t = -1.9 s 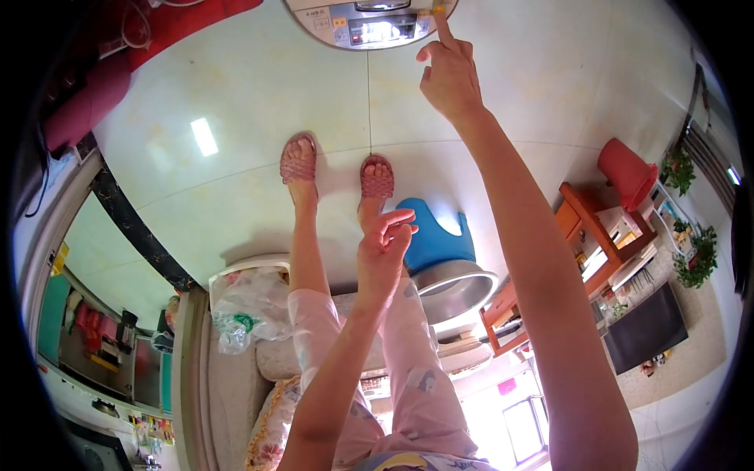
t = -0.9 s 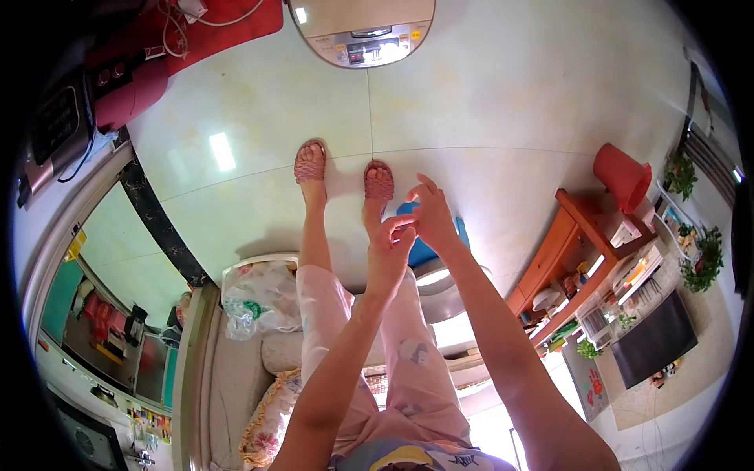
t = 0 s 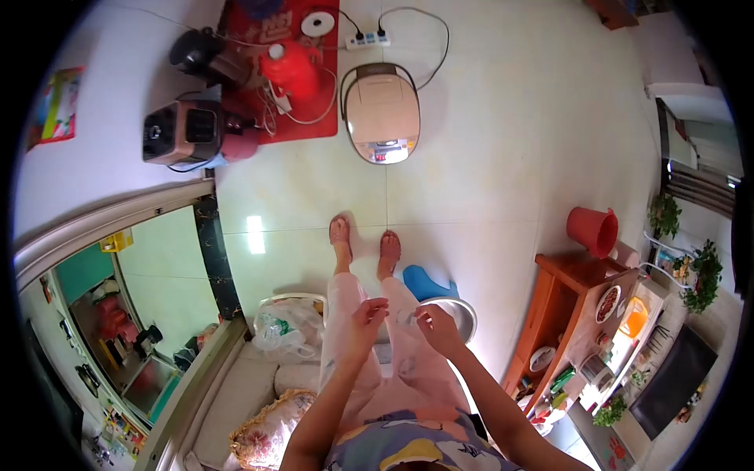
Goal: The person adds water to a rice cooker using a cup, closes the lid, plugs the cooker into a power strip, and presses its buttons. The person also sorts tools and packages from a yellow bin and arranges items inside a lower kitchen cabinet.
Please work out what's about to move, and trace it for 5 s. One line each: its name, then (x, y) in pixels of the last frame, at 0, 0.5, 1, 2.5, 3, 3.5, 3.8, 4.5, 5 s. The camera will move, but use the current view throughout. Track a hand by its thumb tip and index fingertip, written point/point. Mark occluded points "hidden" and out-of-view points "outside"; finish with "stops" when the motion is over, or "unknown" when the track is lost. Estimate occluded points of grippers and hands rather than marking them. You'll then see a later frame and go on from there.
left hand: (382, 310)/(384, 300) (353, 354)/(356, 342) (401, 304)/(402, 296) (393, 188)/(392, 184) (399, 190)/(397, 185) (402, 187)/(401, 183) (401, 186)/(397, 182) (409, 184)/(409, 180) (402, 199)/(398, 193)
right hand: (420, 319)/(419, 312) (417, 358)/(416, 351) (430, 299)/(427, 291) (413, 182)/(409, 175) (401, 191)/(396, 182) (405, 188)/(399, 179) (405, 188)/(400, 179) (411, 178)/(411, 171) (409, 193)/(403, 191)

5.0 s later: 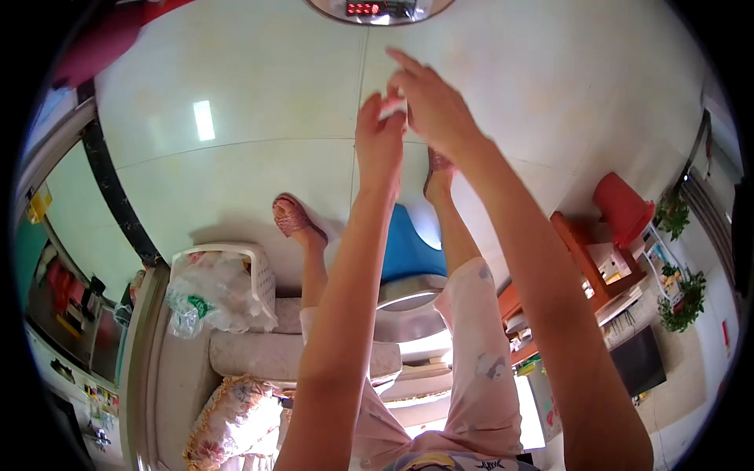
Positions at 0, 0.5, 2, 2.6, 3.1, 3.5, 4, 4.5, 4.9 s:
left hand: (400, 111)/(391, 93) (277, 468)/(274, 449) unknown
right hand: (419, 100)/(405, 92) outside unknown

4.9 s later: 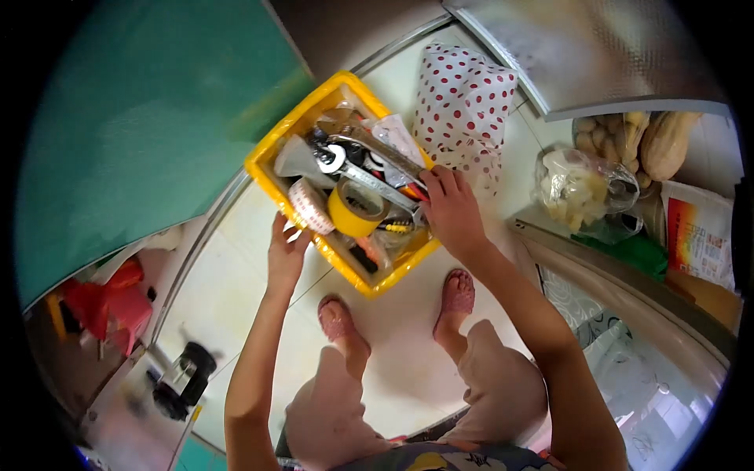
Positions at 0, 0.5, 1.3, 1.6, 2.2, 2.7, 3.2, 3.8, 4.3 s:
white bag with red polka dots: (463, 112) (463, 112) (495, 140) (487, 156) (494, 152) (484, 171) (493, 136) (485, 124) (499, 118)
left hand: (307, 230)/(283, 209) (327, 216)/(307, 180) (525, 223)/(526, 213) (505, 236)/(510, 218) (467, 125)/(462, 112) (484, 82)/(496, 76) (516, 124)/(517, 107) (492, 217)/(486, 205) (552, 205)/(537, 192)
right hand: (431, 203)/(427, 174) (493, 165)/(514, 151) (552, 182)/(543, 162) (539, 141)/(531, 129) (524, 86)/(517, 71) (514, 103)/(519, 76) (522, 197)/(556, 162) (527, 203)/(535, 183) (535, 198)/(549, 180)

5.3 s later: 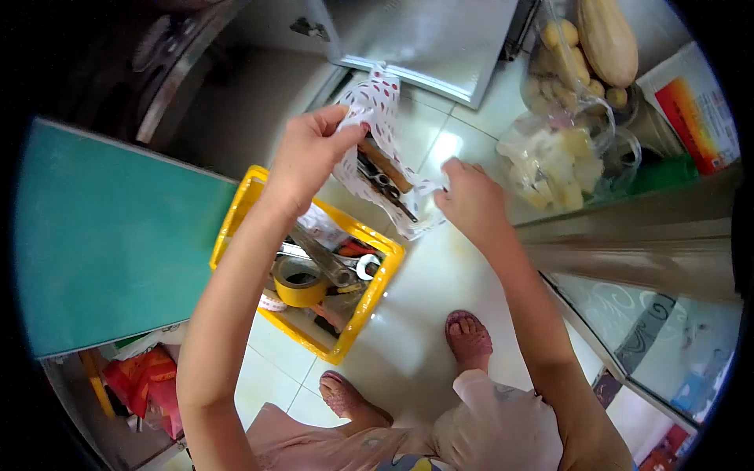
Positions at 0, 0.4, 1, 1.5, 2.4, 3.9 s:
white bag with red polka dots: (379, 153) (382, 157) (352, 172) (352, 172) (388, 151) (347, 161)
large adjustable wrench: (318, 253) (318, 253) (295, 238) (406, 297) (398, 197) hidden
silver open-ended wrench: (330, 259) (330, 259) (330, 259) (330, 259) (330, 259) (474, 280)
left hand: (364, 133)/(369, 131) (388, 170)/(382, 164) (240, 241)/(241, 231) (246, 225)/(248, 210) (394, 176)/(397, 173) (357, 236)/(348, 195)
right hand: (443, 181)/(448, 169) (455, 158)/(460, 148) (304, 265)/(316, 258) (458, 350)/(456, 325) (391, 222)/(396, 214) (479, 325)/(486, 307)

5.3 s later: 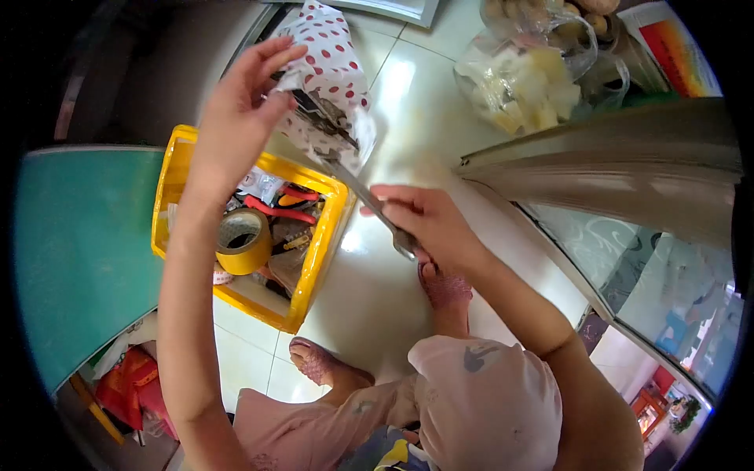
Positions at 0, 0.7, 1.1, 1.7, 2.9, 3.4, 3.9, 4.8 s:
white bag with red polka dots: (324, 77) (328, 66) (305, 86) (288, 71) (281, 64) (239, 79) (226, 54) (187, 24)
silver open-ended wrench: (368, 200) (323, 116) hidden hidden hidden hidden hidden hidden
left hand: (287, 93)/(290, 37) (296, 80)/(304, 62) (363, 155)/(370, 147) (316, 89)/(278, 107) (289, 72)/(304, 75) (318, 123)/(279, 112) (302, 102)/(263, 89) (186, 24)/(194, 28)
right hand: (387, 202)/(371, 192) (337, 146)/(336, 126) (409, 128)/(410, 112) (331, 123)/(355, 101) (348, 41)/(332, 81) (274, 99)/(292, 115) (284, 96)/(289, 98) (207, 23)/(198, 30)

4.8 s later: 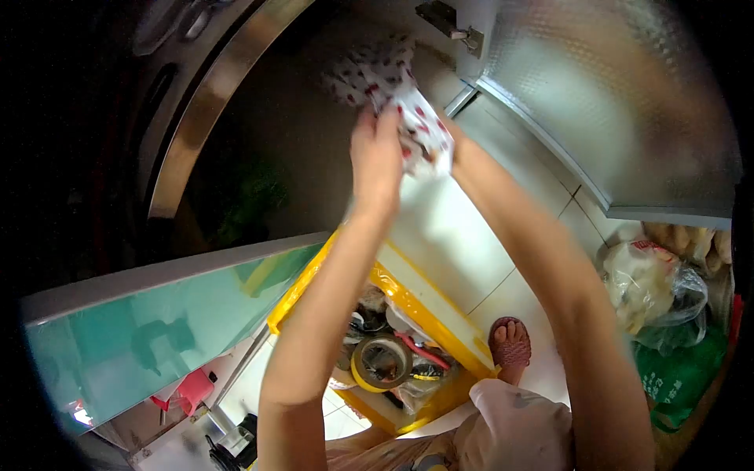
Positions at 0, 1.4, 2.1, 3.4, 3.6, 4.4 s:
yellow plastic bin: (383, 341) (383, 341) (376, 336) (488, 249) (494, 253) (505, 246)
white bag with red polka dots: (391, 104) (383, 78) stops
teal cabinet door: (159, 330) (159, 330) (159, 330) (159, 330) (159, 330) outside
left hand: (391, 106)/(391, 103) (377, 123)/(360, 101) (306, 353)/(309, 340) (378, 328)/(384, 322) (329, 270)/(331, 253) (344, 447)/(340, 444)
right hand: (407, 99)/(393, 105) (386, 166)/(402, 124) (429, 332)/(428, 303) (461, 313)/(452, 311) stops

